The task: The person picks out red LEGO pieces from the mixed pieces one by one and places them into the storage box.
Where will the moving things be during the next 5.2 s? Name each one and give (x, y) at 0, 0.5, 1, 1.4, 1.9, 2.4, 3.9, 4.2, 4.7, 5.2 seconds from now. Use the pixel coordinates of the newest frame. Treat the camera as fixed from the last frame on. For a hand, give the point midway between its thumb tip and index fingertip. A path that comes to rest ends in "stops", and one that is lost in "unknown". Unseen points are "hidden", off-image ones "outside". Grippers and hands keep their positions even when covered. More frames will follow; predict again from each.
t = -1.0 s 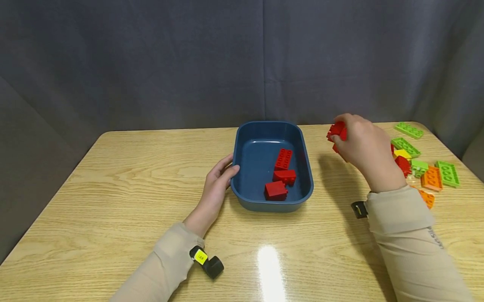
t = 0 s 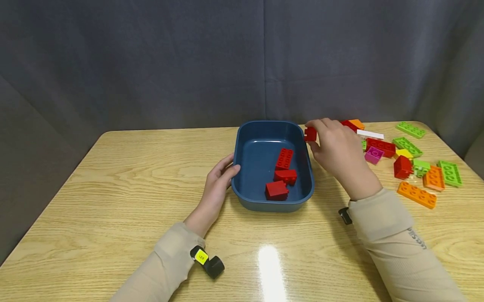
red sloped LEGO brick: (311, 134) (302, 135) (292, 145) (289, 149) (281, 150) (267, 157) stops
right hand: (307, 137) (298, 138) (288, 146) (286, 150) (286, 149) (291, 151) (377, 165) (387, 168) stops

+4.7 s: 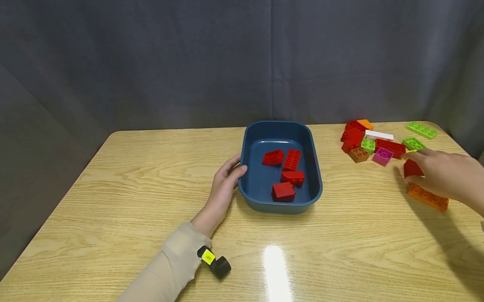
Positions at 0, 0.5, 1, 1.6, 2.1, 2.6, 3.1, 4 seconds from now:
red square LEGO brick: (413, 169) (411, 169) (410, 170) (405, 170) (404, 170) (397, 165) (381, 159) (342, 151)
right hand: (397, 171) (397, 173) (395, 172) (391, 169) (393, 173) (388, 168) (372, 163) (335, 154)

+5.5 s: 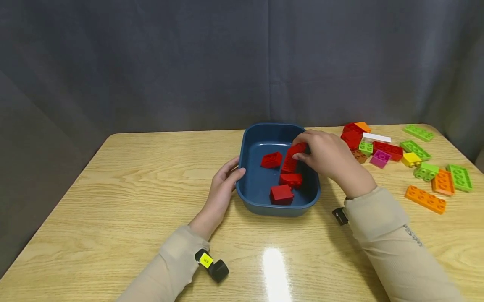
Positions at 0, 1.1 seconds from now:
right hand: (293, 153) (299, 145)

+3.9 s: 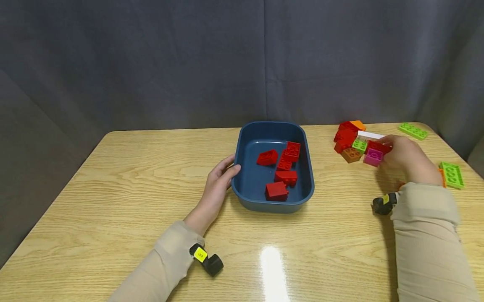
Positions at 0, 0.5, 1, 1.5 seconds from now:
right hand: (373, 154) (375, 152) (373, 152) (372, 142)

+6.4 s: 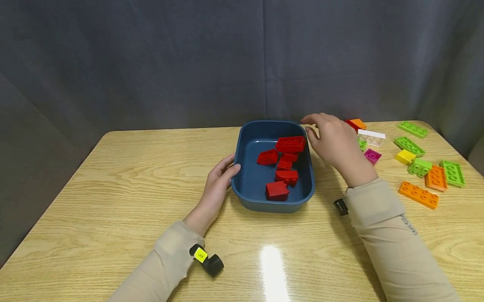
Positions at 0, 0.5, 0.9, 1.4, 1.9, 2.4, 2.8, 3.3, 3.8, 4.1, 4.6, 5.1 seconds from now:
small red sloped LEGO brick: (341, 144) (341, 144) (341, 144) (341, 144) (340, 143) (340, 145) (338, 150) (338, 152) (336, 151) (333, 147) (331, 141) (329, 132)
right hand: (302, 128) (319, 127) (329, 128) (335, 138) (333, 145) (333, 149) (332, 150) (332, 151) (329, 150) (327, 148) (326, 140) (323, 131)

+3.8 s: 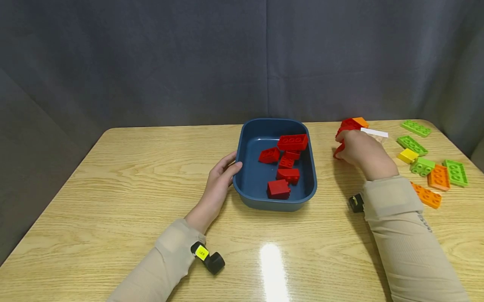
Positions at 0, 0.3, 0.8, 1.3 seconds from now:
small red sloped LEGO brick: (340, 149) (338, 145) (336, 139) (334, 130)
right hand: (331, 149) (329, 146) (328, 138) (326, 130)

